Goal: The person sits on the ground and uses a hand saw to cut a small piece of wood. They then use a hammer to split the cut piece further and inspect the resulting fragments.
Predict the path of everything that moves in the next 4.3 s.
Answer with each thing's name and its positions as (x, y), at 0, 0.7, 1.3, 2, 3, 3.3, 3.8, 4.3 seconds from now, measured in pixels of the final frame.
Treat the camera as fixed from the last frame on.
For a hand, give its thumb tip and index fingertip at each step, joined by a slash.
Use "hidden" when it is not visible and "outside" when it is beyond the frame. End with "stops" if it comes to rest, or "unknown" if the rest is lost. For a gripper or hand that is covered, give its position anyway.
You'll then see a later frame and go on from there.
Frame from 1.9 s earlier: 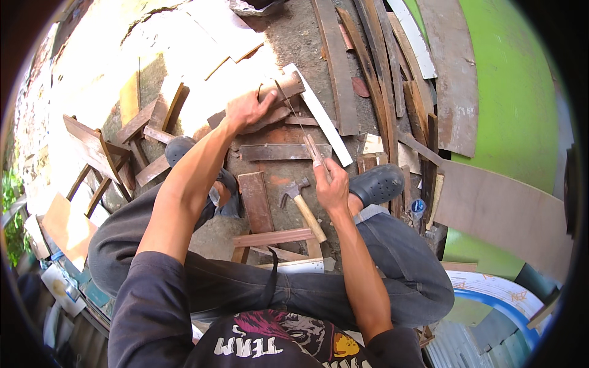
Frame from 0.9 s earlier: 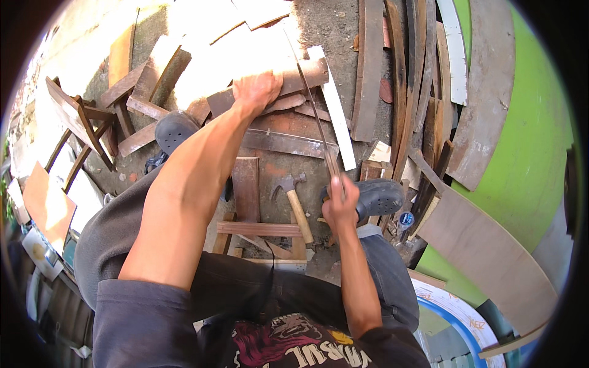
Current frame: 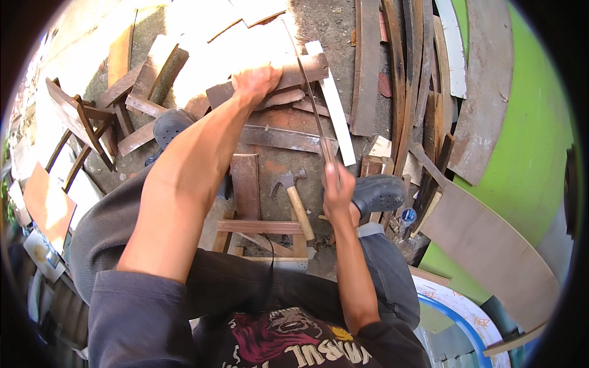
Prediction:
hand saw with wooden handle: (317, 120) (309, 99) (320, 156) (312, 85) (311, 92) (316, 141) (313, 112) (315, 94)
dark brown wooden block: (268, 82) (267, 83) (269, 84) (273, 78) (273, 83) (271, 81) (274, 77) (276, 71)
left hand: (274, 68)/(265, 78) (276, 65)/(265, 74) (278, 64)/(269, 69) (286, 66)/(278, 70) (290, 69)/(279, 66) (290, 69)/(279, 66) (290, 67)/(278, 62) (294, 69)/(282, 61)
right hand: (330, 171)/(326, 179) (320, 146)/(318, 157) (330, 204)/(324, 206) (323, 139)/(318, 152) (321, 145)/(316, 160) (322, 184)/(318, 196) (318, 174)/(314, 184) (322, 142)/(317, 157)

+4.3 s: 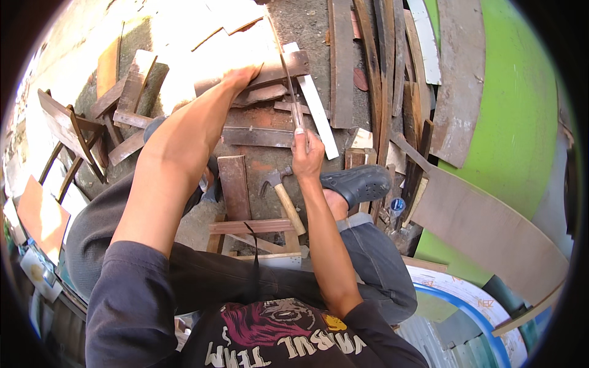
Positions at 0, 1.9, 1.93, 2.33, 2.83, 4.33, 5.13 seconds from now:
hand saw with wooden handle: (291, 92) (326, 180) (330, 185) (406, 245) (319, 148) (307, 220) (307, 220)
dark brown wooden block: (253, 75) (251, 90) (250, 88) (209, 99) (224, 166) (248, 273) (263, 226)
left hand: (270, 72)/(258, 66) (270, 101)/(264, 77) (270, 101)/(263, 76) (235, 100)/(221, 76) (250, 195)/(270, 93) (269, 294)/(294, 240) (277, 246)/(292, 209)
right hand: (301, 136)/(298, 151) (355, 225)/(336, 237) (362, 234)/(340, 245) (407, 299)/(382, 301) (311, 182)/(322, 181) (303, 315)/(355, 280) (309, 262)/(340, 228)

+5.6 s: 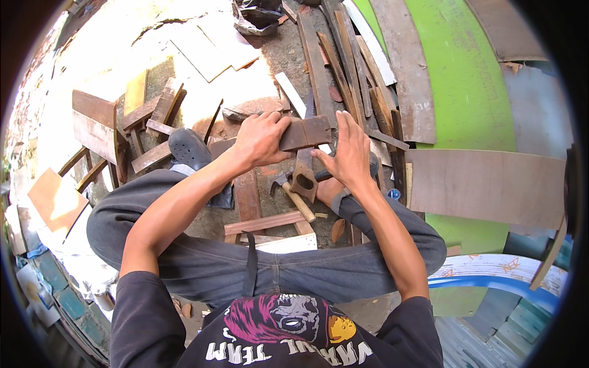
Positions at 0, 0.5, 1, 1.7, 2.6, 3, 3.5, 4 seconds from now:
hand saw with wooden handle: (305, 161) (304, 153) (311, 160) (286, 121) (295, 140) (291, 124) (294, 132) (300, 150)
dark brown wooden block: (272, 140) (248, 102) (252, 102) (252, 106) (252, 109) (255, 107) (254, 108) (251, 111)
left hand: (286, 152)/(284, 123) (263, 108)/(259, 91) (274, 106)/(259, 90) (264, 94)/(254, 103) (264, 98)/(258, 107) stops
right hand: (319, 152)/(338, 124) (288, 202)/(300, 191) (303, 190)/(305, 191) (292, 138)/(295, 155) (305, 160)/(309, 175) (303, 153)/(307, 168) (306, 159)/(308, 173) (308, 166)/(311, 181)

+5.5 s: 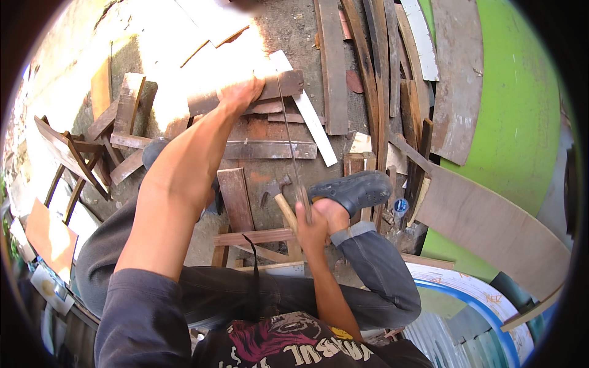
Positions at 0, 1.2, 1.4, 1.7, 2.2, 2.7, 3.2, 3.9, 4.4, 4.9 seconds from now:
hand saw with wooden handle: (294, 158) (323, 191) (316, 165) (309, 146) (299, 229) stops
dark brown wooden block: (247, 93) (250, 87) (249, 95) (251, 140) (202, 277) (221, 304) (268, 363) (232, 326) (228, 309) (214, 299)
small wood offcut: hidden hidden hidden hidden hidden hidden (384, 252) (367, 143) (339, 59) (339, 59)
left hand: (259, 84)/(251, 92) (280, 97)/(271, 61) (275, 104)/(269, 65) (286, 154)/(275, 88) (252, 308)/(224, 213) (256, 299)/(269, 301) (278, 350)/outside (256, 321)/(233, 333) (253, 304)/(245, 324) (241, 299)/(198, 293)
right hand: (296, 193)/(296, 204) (320, 237)/(322, 241) (304, 207)/(312, 205) (288, 186)/(300, 178) (331, 200)/(336, 148) (299, 305)/(318, 318) (327, 336)/outside (336, 289)/(386, 256) (281, 334)/(345, 272) (282, 315)/(327, 265)

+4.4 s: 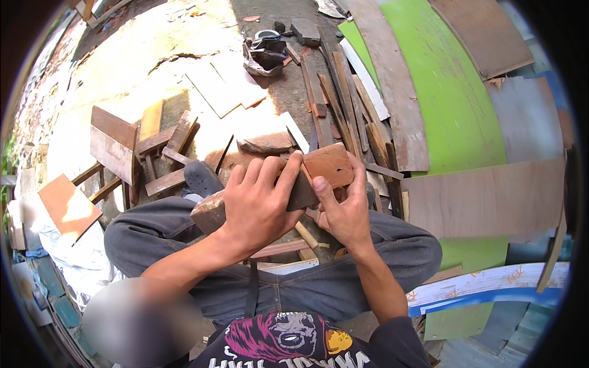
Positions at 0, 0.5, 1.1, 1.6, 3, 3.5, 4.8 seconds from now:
dark brown wooden block: (276, 189) (269, 176) (253, 181) (242, 195) (189, 167) (232, 152) (271, 167)
joined wooden frame piece: (181, 138) (181, 138) (181, 138) (181, 138) (181, 138) (181, 138) (187, 156)
left hand: (291, 201)/(297, 154) (284, 192)/(272, 140) (273, 195)/(260, 148) (266, 205)/(257, 159) (156, 166)/(152, 144) (135, 94)/(147, 120) (201, 166)/(199, 180)
right hand: (317, 179)/(342, 152) (314, 181)/(331, 145) (319, 179)/(293, 149) (319, 179)/(294, 149) (237, 201)/(240, 151) (267, 204)/(276, 155) (263, 181)/(277, 175)

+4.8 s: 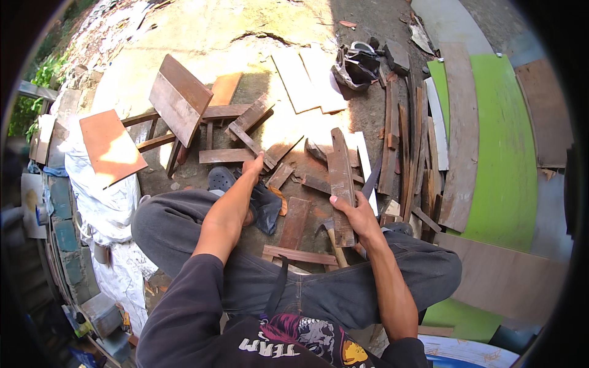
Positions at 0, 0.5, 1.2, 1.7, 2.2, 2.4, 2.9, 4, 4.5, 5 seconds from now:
dark brown wooden block: (341, 186) (352, 182) (352, 182) (343, 186) (289, 175) (276, 167) (264, 147) stops
joined wooden frame piece: (250, 136) (256, 134) (276, 124) (286, 131) stops
left hand: (261, 151)/(253, 163) (273, 155)/(270, 162) (286, 127)/(263, 123) (294, 131)/(287, 130) (290, 132)/(291, 134) (299, 138)/(286, 135) (284, 159)/(277, 135) (280, 160)/(279, 131) (290, 162)/(280, 136) (286, 160)/(278, 138)
right hand: (332, 198)/(342, 194) (340, 195)/(352, 191) (341, 199)/(356, 188) (325, 199)/(338, 190) (277, 181)/(290, 180) (255, 173)/(271, 174) (241, 159)/(255, 157) (243, 159)/(247, 150) (247, 153)/(249, 144) (305, 153)/(301, 156)

